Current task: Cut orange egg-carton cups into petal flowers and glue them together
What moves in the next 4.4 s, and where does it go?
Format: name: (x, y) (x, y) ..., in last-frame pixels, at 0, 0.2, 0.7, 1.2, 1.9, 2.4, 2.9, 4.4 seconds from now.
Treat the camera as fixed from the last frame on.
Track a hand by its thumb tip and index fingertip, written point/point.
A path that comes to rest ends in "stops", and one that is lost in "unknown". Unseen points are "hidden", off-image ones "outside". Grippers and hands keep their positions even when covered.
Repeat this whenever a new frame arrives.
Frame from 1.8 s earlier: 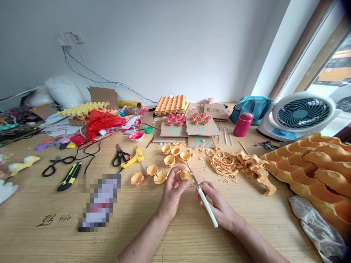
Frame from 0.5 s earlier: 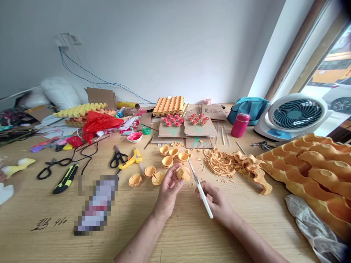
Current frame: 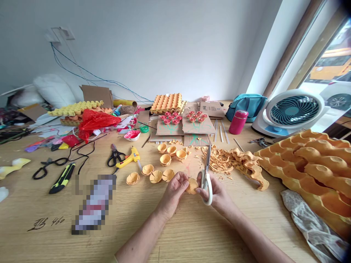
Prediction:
white-handled scissors: (207, 176) (206, 176) (206, 174) (197, 188) (197, 187) (197, 187) (197, 188) (197, 192)
orange egg-carton cup: (191, 186) (190, 187) (188, 182) (180, 177) (181, 177) stops
left hand: (190, 181)/(187, 182) (191, 185)/(187, 179) (191, 182)/(188, 182) (182, 176)/(180, 177) (184, 177)/(184, 177) (186, 178)/(185, 179) (187, 180)/(188, 181) (188, 183)/(185, 186)
right hand: (196, 190)/(200, 184) (196, 190)/(199, 182) (199, 184)/(203, 181) (199, 192)/(201, 190) (200, 192)/(200, 187) (199, 192)/(200, 187) (199, 194)/(200, 188) (199, 198)/(203, 197)

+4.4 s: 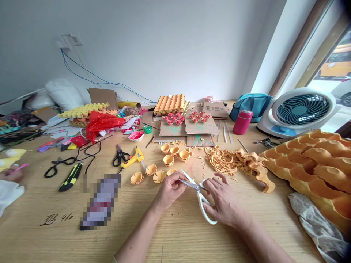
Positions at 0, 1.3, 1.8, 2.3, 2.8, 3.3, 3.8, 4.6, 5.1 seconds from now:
white-handled scissors: (200, 192) (209, 176) (206, 178) (211, 176) (211, 177) (208, 179) (199, 188) stops
orange egg-carton cup: (184, 180) (189, 185) (195, 194) (196, 187) (195, 184) (191, 179) (183, 175) (184, 176) (185, 177)
left hand: (191, 183)/(188, 187) (187, 181)/(184, 186) (199, 192)/(194, 192) (198, 191)/(197, 183) (198, 192)/(196, 184) (194, 186)/(194, 181) (186, 179)/(182, 182) (191, 183)/(187, 181) (191, 184)/(188, 183)
right hand: (202, 199)/(206, 198) (203, 186)/(206, 186) (200, 192)/(202, 189) (203, 188)/(203, 181) (200, 190)/(203, 183) (200, 190)/(203, 186) (196, 195)/(204, 198) (198, 195)/(201, 195) (197, 200)/(200, 196)

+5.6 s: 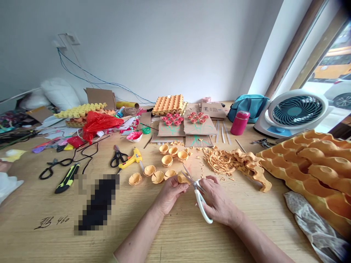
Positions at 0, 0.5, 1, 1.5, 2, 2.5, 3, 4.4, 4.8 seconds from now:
white-handled scissors: (198, 190) (198, 190) (198, 191) (198, 192) (199, 186) (210, 174) (207, 175) (204, 183) (204, 183)
orange egg-carton cup: (183, 178) (182, 178) (182, 177) (181, 174) (182, 175) (193, 184) (192, 188) (189, 187) (188, 186)
left hand: (189, 185)/(187, 185) (190, 186)/(190, 180) (188, 185)/(188, 184) (185, 182)/(184, 180) (184, 182)/(182, 180) (188, 179)/(192, 185) (191, 187)/(190, 185) (188, 185)/(192, 179) (187, 185)/(190, 181)
right hand: (196, 200)/(201, 197) (196, 200)/(199, 196) (197, 200)/(203, 200) (197, 199)/(205, 201) (195, 192)/(200, 196) (200, 187)/(202, 181) (198, 189)/(200, 182) (204, 182)/(200, 194) (204, 183)/(200, 193)

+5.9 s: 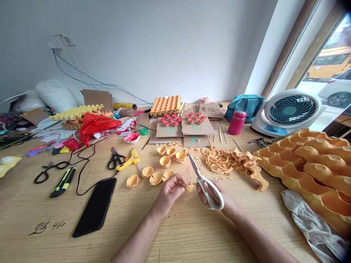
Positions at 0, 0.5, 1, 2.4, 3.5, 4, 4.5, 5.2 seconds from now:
white-handled scissors: (203, 183) (203, 182) (203, 183) (195, 191) (195, 191) (195, 192) (195, 194) (197, 190)
orange egg-carton cup: (189, 187) (186, 186) (180, 181) (182, 179) (185, 182) (185, 182) (183, 182) (182, 181)
left hand: (186, 188)/(185, 187) (182, 187)/(180, 185) (176, 180)/(173, 175) (183, 179)/(179, 172) (184, 180)/(182, 173) (184, 180)/(180, 171) (183, 181)/(176, 167) (182, 180)/(177, 166)
right hand: (203, 183)/(200, 194) (204, 183)/(200, 194) (204, 183)/(200, 194) (196, 197)/(200, 195) (195, 202)/(200, 198) (194, 201)/(201, 201) (195, 202)/(202, 204) (197, 193)/(203, 200)

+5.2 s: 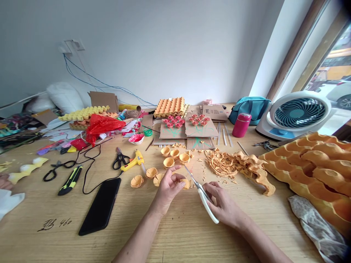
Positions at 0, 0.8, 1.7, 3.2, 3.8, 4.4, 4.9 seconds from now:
white-handled scissors: (201, 192) (200, 196) (202, 195) (210, 178) (206, 188) (201, 194) (201, 195)
orange egg-carton cup: (186, 183) (186, 184) (186, 184) (196, 188) (188, 179) (183, 178) (186, 181)
left hand: (186, 182)/(181, 168) (188, 183)/(182, 171) (187, 183)/(181, 170) (197, 194)/(195, 176) (191, 186)/(186, 172) (187, 183)/(182, 171) (191, 185)/(186, 176)
right hand: (201, 196)/(207, 203) (202, 204)/(208, 204) (201, 201)/(209, 207) (202, 193)/(203, 185) (201, 192)/(207, 198) (198, 200)/(201, 203) (197, 200)/(200, 203)

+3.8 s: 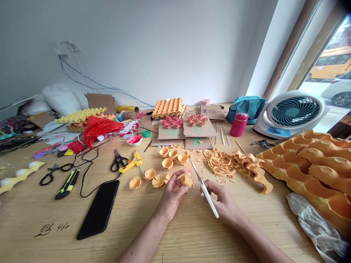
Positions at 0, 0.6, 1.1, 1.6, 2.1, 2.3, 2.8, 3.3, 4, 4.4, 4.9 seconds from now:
white-handled scissors: (204, 188) (200, 194) (200, 195) (200, 194) (199, 193) (200, 193) (200, 195) (200, 195) (212, 175) stops
orange egg-carton cup: (186, 180) (181, 178) (184, 181) (185, 182) (185, 180) (184, 179) (183, 176) (182, 176) (197, 188) (199, 186) (194, 185)
left hand: (190, 186)/(185, 172) (185, 183)/(181, 171) (190, 186)/(184, 176) (191, 186)/(186, 176) (190, 185)/(185, 174) (189, 184)/(183, 172) (186, 183)/(180, 169) (183, 181)/(178, 168) (198, 197)/(194, 178) (196, 190)/(196, 190) (194, 189)/(190, 193)
right hand: (199, 192)/(206, 198) (196, 200)/(200, 203) (196, 200)/(199, 203) (196, 202)/(199, 203) (197, 200)/(200, 203) (197, 200)/(201, 202) (197, 201)/(204, 204) (196, 201)/(204, 206) (204, 188)/(203, 180) stops

